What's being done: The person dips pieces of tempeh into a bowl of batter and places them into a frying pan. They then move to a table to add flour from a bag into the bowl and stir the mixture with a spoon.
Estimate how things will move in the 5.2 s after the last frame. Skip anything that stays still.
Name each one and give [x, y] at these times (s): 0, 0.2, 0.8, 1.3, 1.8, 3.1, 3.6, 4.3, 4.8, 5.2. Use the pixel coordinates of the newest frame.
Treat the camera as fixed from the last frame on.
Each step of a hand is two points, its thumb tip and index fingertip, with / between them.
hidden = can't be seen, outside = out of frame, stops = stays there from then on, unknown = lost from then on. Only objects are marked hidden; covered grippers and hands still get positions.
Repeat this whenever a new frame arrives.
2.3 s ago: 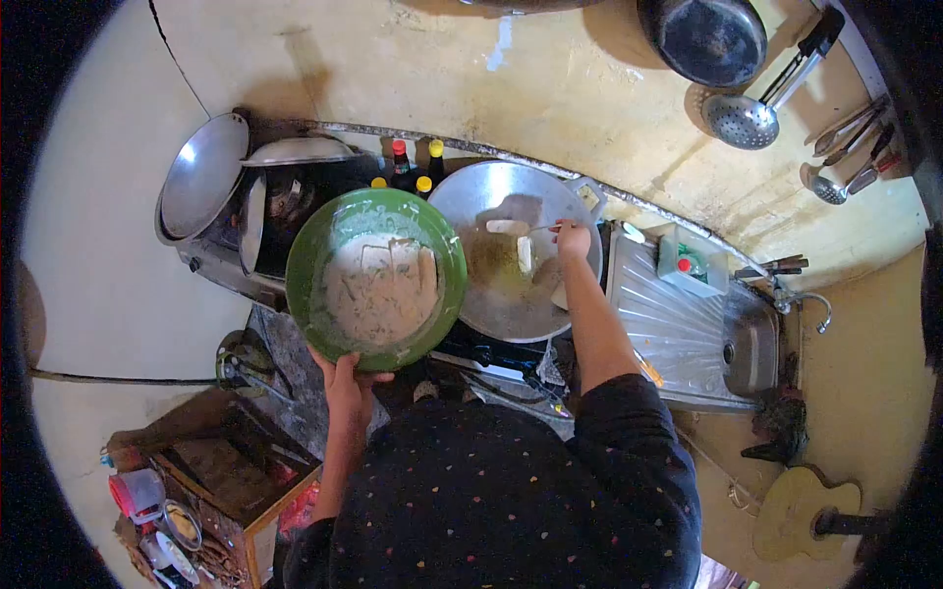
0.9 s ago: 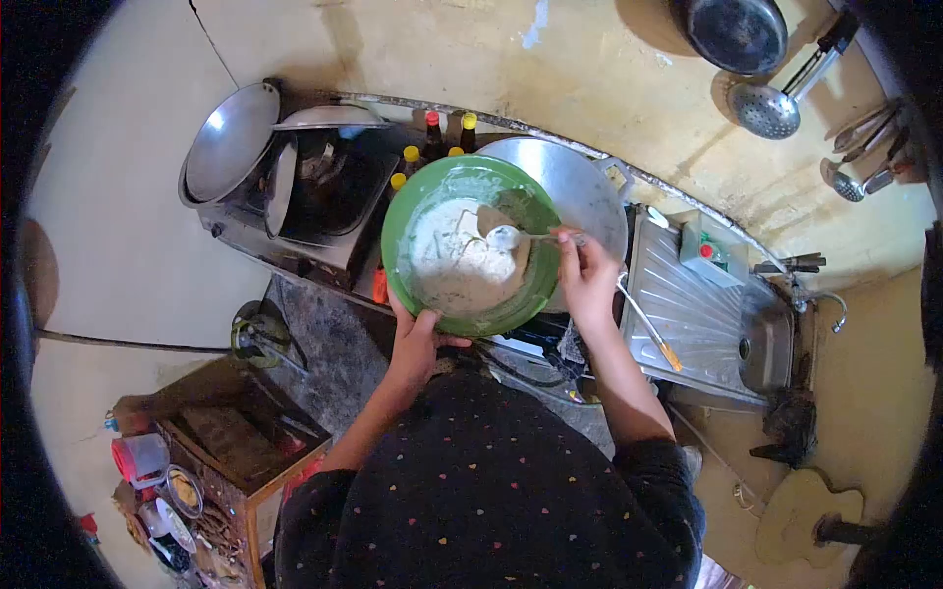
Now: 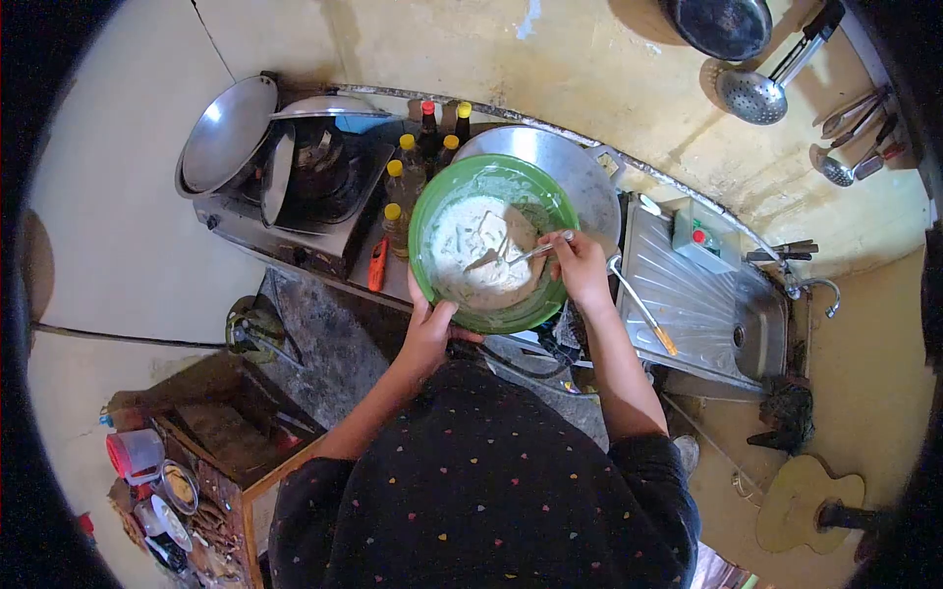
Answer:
green plastic batter bowl: [486, 242] [489, 246] [422, 219] [400, 213] [377, 219] [489, 230] [496, 244] [485, 233] [485, 226] [481, 224]
metal spoon: [528, 256] [525, 253] [567, 203] [556, 198] [539, 193] [543, 239] [521, 224] [541, 238] [520, 250] [531, 258]
battered tempeh strip: [494, 274] [478, 270] [532, 193] [529, 204] [518, 210] hidden hidden hidden hidden hidden
wide battered tempeh slice: hidden hidden hidden hidden hidden hidden [496, 254] [497, 250] [485, 270] [477, 268]
long battered tempeh strip: hidden hidden [470, 218] [449, 211] [425, 210] hidden hidden hidden [531, 231] [529, 230]
right hand: [555, 235]/[545, 243] [564, 229]/[552, 237] [622, 205]/[609, 207] [585, 186]/[577, 191] [552, 174]/[555, 180] [560, 235]/[557, 229] [548, 220]/[544, 217] [577, 233]/[571, 233] [557, 248]/[554, 246] [574, 249]/[567, 251]

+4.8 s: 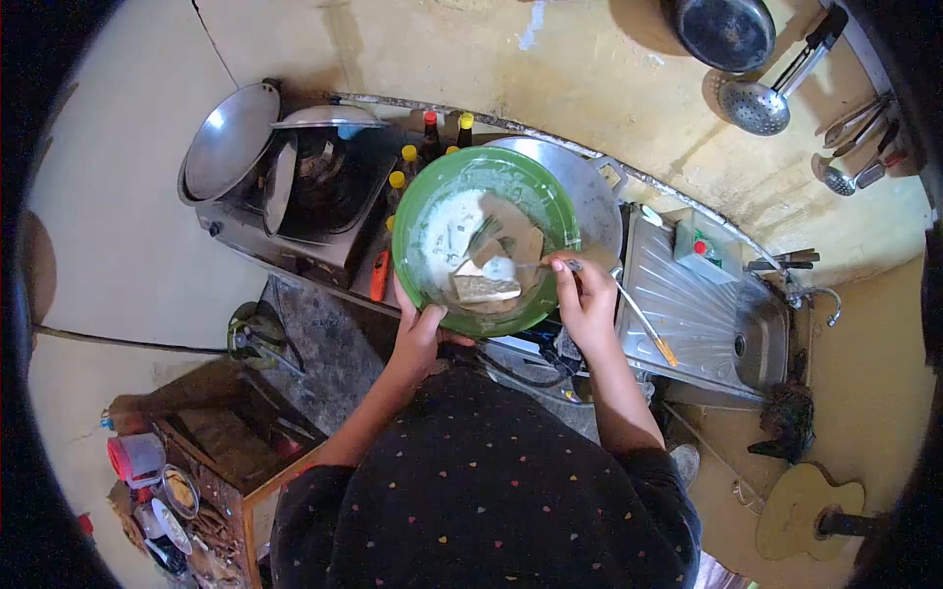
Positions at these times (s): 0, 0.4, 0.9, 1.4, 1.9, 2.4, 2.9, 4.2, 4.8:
metal spoon: [522, 267] [532, 274] [523, 270] [493, 284] [512, 272] [524, 266] [530, 258] [509, 286] [509, 286]
wide battered tempeh slice: [486, 287] [478, 284] [479, 257] [481, 264] [480, 269] [481, 270] [481, 281] [470, 299] [469, 299]
right hand: [558, 265]/[555, 263] [575, 266]/[568, 267] [558, 266]/[553, 267] [548, 275]/[533, 276] [557, 278]/[552, 274] [566, 271]/[559, 268] [559, 242]/[554, 243] [545, 275]/[539, 277] [545, 277]/[538, 276]

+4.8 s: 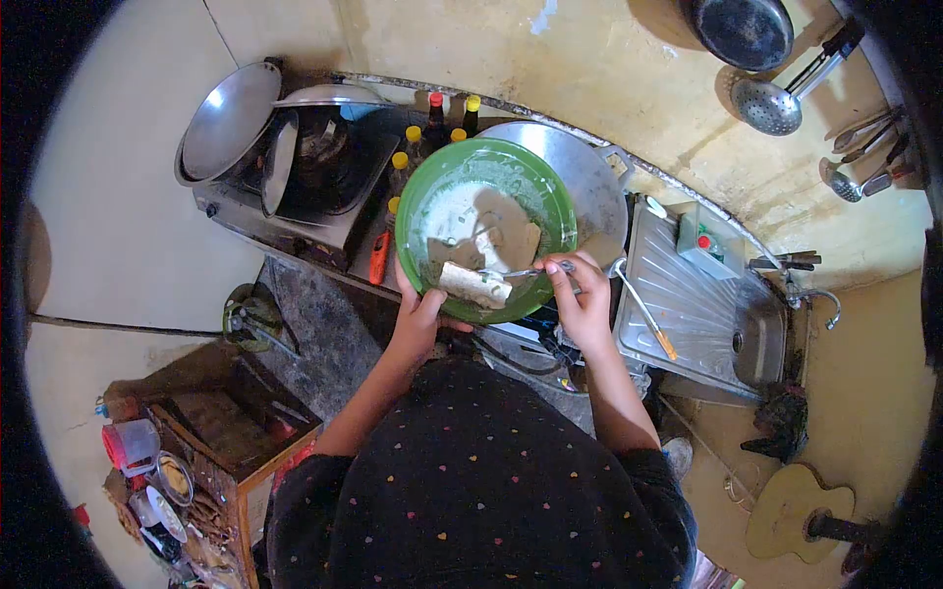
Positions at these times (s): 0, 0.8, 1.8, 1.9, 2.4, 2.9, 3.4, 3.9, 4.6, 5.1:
green plastic batter bowl: [486, 231] [454, 208] [399, 190] [396, 192] [397, 200] [420, 205] [483, 217] [492, 227] stops
metal spoon: [516, 274] [537, 230] [568, 222] [567, 223] [566, 227] [589, 198] [548, 208] [558, 227] [553, 238] [530, 269]
wide battered tempeh slice: [474, 286] [494, 224] [541, 231] [543, 234] [542, 233] [539, 228] hidden hidden hidden hidden
long battered tempeh strip: [529, 244] [501, 206] [445, 184] [444, 186] [445, 194] [470, 201] [532, 225] [531, 247] [520, 268] hidden
left hand: [441, 292]/[406, 247] [421, 268]/[386, 233] [372, 257]/[365, 248] [372, 260]/[357, 244] [372, 269]/[331, 249] [390, 273]/[350, 249] [441, 283]/[406, 241] [447, 289]/[413, 242] [451, 290]/[421, 243] [450, 290]/[409, 239]
right hand: [553, 265]/[546, 265] [584, 218]/[572, 223] [589, 204]/[581, 210] [585, 206]/[580, 211] [577, 201]/[582, 207] [629, 192]/[620, 197] [584, 209]/[579, 208] [604, 219]/[592, 220] [594, 238]/[587, 238] [574, 263]/[563, 264]

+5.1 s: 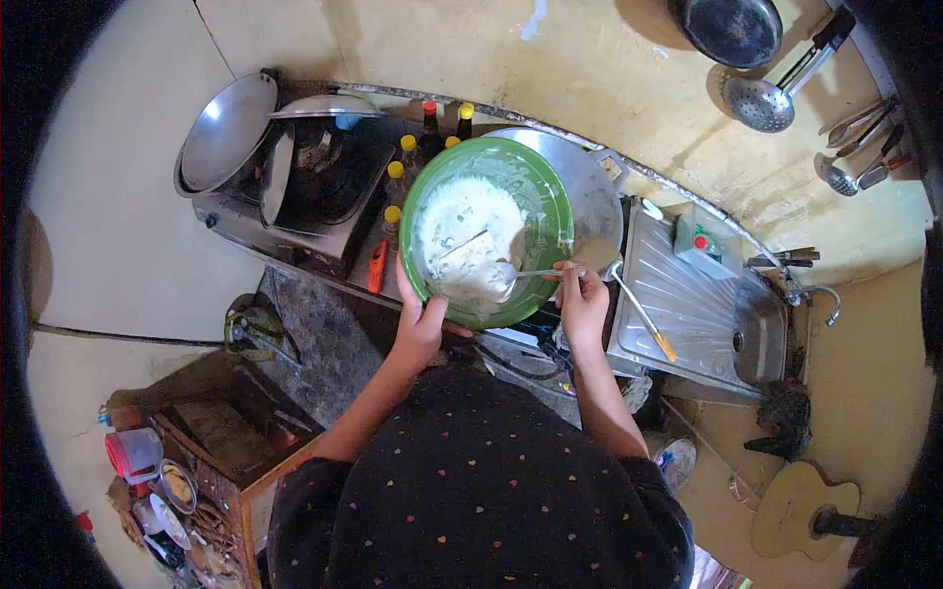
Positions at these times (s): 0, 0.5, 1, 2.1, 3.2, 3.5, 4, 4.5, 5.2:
green plastic batter bowl: [486, 233] [484, 232] [489, 235] [491, 235] [488, 236] [489, 239] [482, 240] [475, 238] [418, 200]
metal spoon: [525, 274] [541, 272] [558, 241] [554, 227] [550, 229] [548, 239] [531, 257] [530, 256] [541, 199]
long battered tempeh strip: hidden hidden hidden hidden hidden [522, 267] [507, 275] [494, 274] [493, 201]
left hand: [444, 296]/[403, 247] [438, 298]/[400, 247] [441, 300]/[403, 247] [445, 299]/[408, 246] [440, 298]/[400, 245] [437, 299]/[399, 246] [434, 300]/[398, 248] [432, 296]/[392, 250] [392, 262]/[357, 233]
right hand: [568, 267]/[557, 269] [588, 269]/[581, 270] [592, 243]/[591, 240] [587, 244]/[585, 239] [581, 233]/[578, 229] [577, 216]/[572, 224] [560, 225]/[552, 235] [578, 223]/[566, 232] [592, 189]/[579, 194]

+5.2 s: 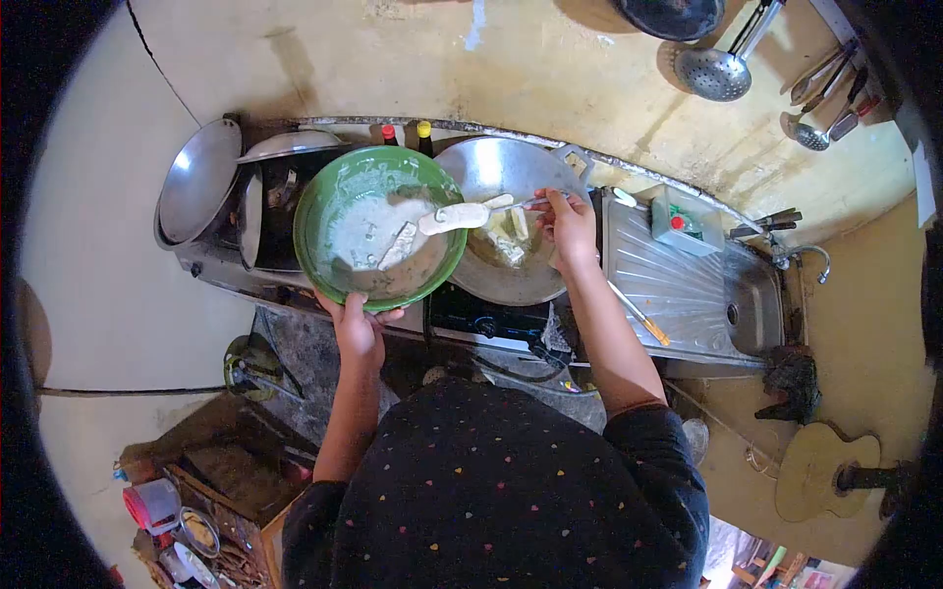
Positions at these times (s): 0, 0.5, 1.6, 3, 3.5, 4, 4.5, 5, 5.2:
green plastic batter bowl: [380, 228] [346, 227] [341, 247] [437, 240] [443, 239] [427, 239] [406, 236] [371, 217] [376, 210]
metal spoon: [501, 208] [534, 219] [523, 252] [498, 270] [483, 280] [492, 283] [490, 261] [506, 220] [508, 201]
long battered tempeh strip: [454, 218] [494, 212] [490, 254] stops
battered tempeh strip: hidden hidden hidden [452, 292] [442, 286] [452, 296] [447, 263] [463, 212] [467, 195]
battered tempeh piece: [399, 244] [362, 240] [357, 258] [439, 259] [439, 258] [430, 262] [408, 263] [391, 231] [396, 223]
left hand: [364, 291]/[328, 268] [331, 283]/[293, 276] [327, 307]/[289, 300] [402, 317]/[354, 276] [412, 313]/[367, 272] [397, 308]/[355, 272] [385, 301]/[346, 273] [359, 276]/[324, 262] [362, 268]/[331, 252]
right hand: [550, 190]/[538, 197] [571, 215]/[561, 219] [538, 238]/[542, 247] [536, 256]/[532, 260] [526, 263]/[512, 267] [527, 270]/[519, 274] [536, 247]/[523, 252] [550, 215]/[536, 218] [553, 197]/[539, 199]

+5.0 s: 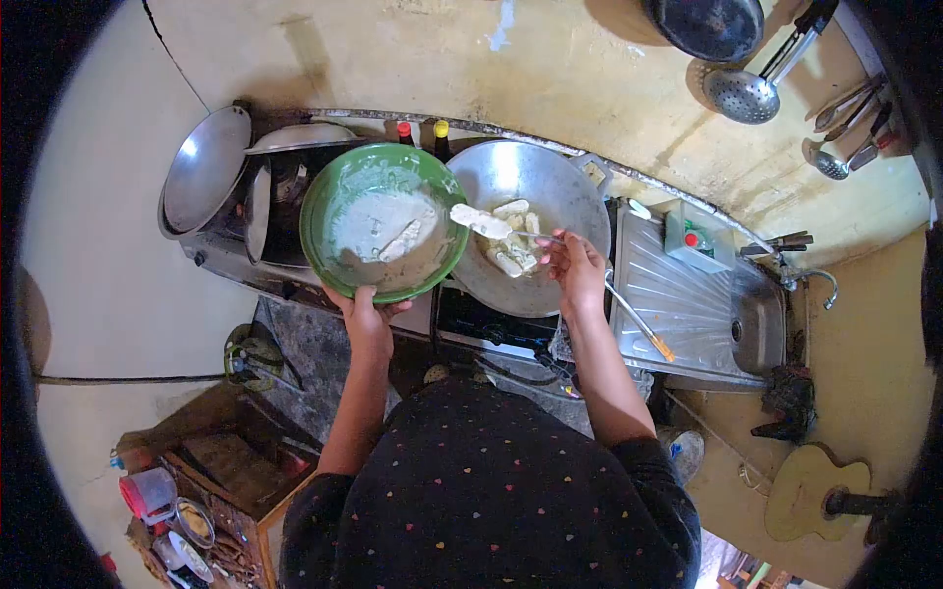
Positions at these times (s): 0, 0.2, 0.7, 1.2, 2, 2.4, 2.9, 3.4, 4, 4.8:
green plastic batter bowl: [385, 222] [390, 215] [408, 201] [378, 212] [353, 232] [360, 232] [363, 234] [421, 236] [468, 253] [473, 255]
metal spoon: [525, 234] [528, 215] [529, 193] [567, 215] [570, 230] [567, 226] [571, 225] [568, 199] [526, 268] [522, 256]
battered tempeh strip: [480, 222] [486, 205] [485, 187] [549, 206] [551, 221] [551, 224] [550, 223] [548, 227] hidden hidden
battered tempeh piece: [405, 239] [410, 230] [428, 217] [399, 225] [367, 250] [376, 246] [377, 247] [434, 253] [469, 289] [463, 286]
left hand: [370, 284]/[333, 267] [373, 276]/[341, 256] [385, 260]/[354, 236] [360, 272]/[326, 254] [338, 295]/[300, 284] [342, 296]/[304, 281] [345, 299]/[306, 286] [394, 306]/[358, 272] [423, 320]/[383, 274] [428, 321]/[390, 274]
right hand: [571, 233]/[556, 234] [575, 214]/[560, 215] [576, 187]/[562, 190] [604, 220]/[595, 221] [588, 215]/[590, 225] [577, 211]/[579, 218] [585, 211]/[588, 215] [619, 217]/[605, 213] [563, 256]/[553, 258] [562, 257]/[555, 258]

